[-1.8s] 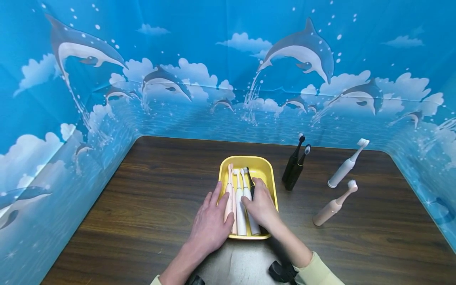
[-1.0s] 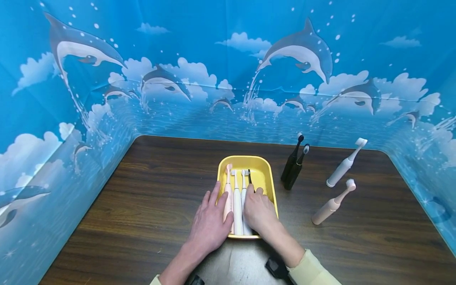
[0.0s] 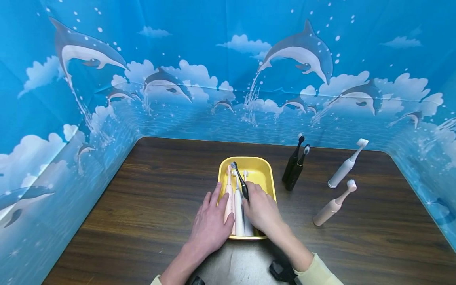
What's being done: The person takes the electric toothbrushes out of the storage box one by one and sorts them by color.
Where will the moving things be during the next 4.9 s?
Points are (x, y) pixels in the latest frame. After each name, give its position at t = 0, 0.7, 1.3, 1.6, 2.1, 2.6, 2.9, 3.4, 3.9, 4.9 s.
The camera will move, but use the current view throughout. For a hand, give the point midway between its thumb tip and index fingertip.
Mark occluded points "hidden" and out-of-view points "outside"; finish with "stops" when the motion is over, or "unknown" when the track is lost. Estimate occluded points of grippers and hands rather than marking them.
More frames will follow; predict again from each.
black electric toothbrush: (247, 194) (252, 190) (284, 175) (293, 178) (290, 182) (288, 183) (289, 177) (288, 172) stops
right hand: (240, 192) (244, 186) (277, 172) (288, 171) (286, 174) (285, 173) (286, 171) (287, 167) (285, 172) (241, 189)

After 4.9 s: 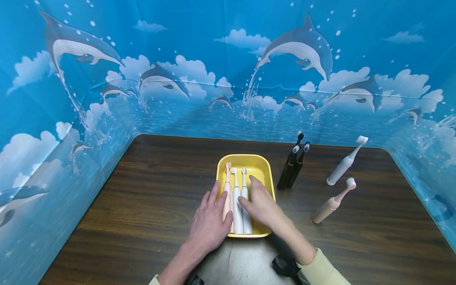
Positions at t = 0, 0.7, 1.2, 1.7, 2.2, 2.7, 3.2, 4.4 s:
white electric toothbrush: (245, 199) (244, 199) (241, 197) (244, 190) (264, 180) (294, 170) (375, 152) (373, 159)
right hand: (240, 187) (235, 198) (232, 196) (235, 187) (254, 178) (284, 171) (359, 146) (366, 154)

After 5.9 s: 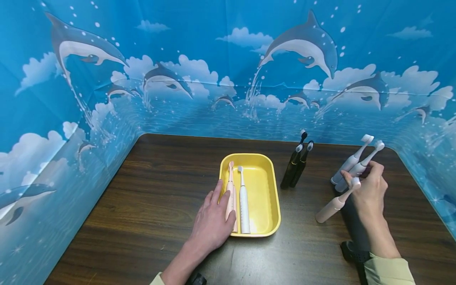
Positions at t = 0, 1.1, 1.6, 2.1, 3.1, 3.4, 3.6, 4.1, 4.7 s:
right hand: (350, 167) (363, 161) (422, 165) (415, 176) (240, 194) (238, 198) (234, 204) (234, 197) (234, 193)

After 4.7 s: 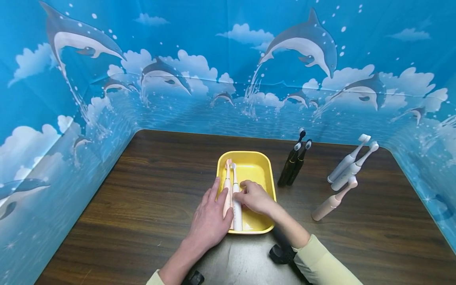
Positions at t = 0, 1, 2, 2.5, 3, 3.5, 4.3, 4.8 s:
white electric toothbrush: (237, 196) (240, 185) (337, 158) (424, 149) (426, 156) (398, 163) (371, 169) (366, 169)
right hand: (232, 191) (234, 183) (321, 157) (413, 146) (420, 151) (397, 159) (367, 170) (361, 169)

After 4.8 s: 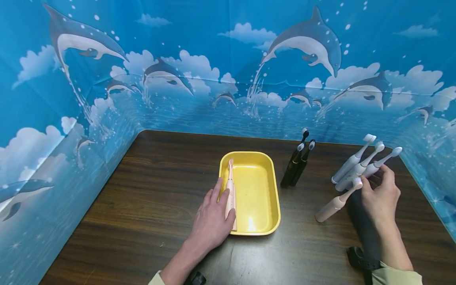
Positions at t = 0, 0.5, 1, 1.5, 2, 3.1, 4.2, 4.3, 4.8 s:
right hand: (366, 170) (365, 169) (359, 173) (387, 165) unknown

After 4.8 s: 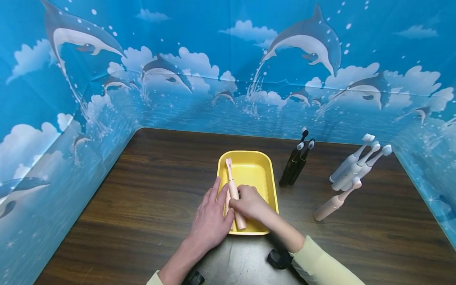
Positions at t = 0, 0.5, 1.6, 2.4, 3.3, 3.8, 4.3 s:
pink electric toothbrush: (234, 193) (235, 192) (261, 183) (263, 195) (289, 198) (312, 208) (342, 213)
right hand: (227, 202) (230, 197) (249, 192) (252, 202) (278, 205) (300, 215) (330, 217)

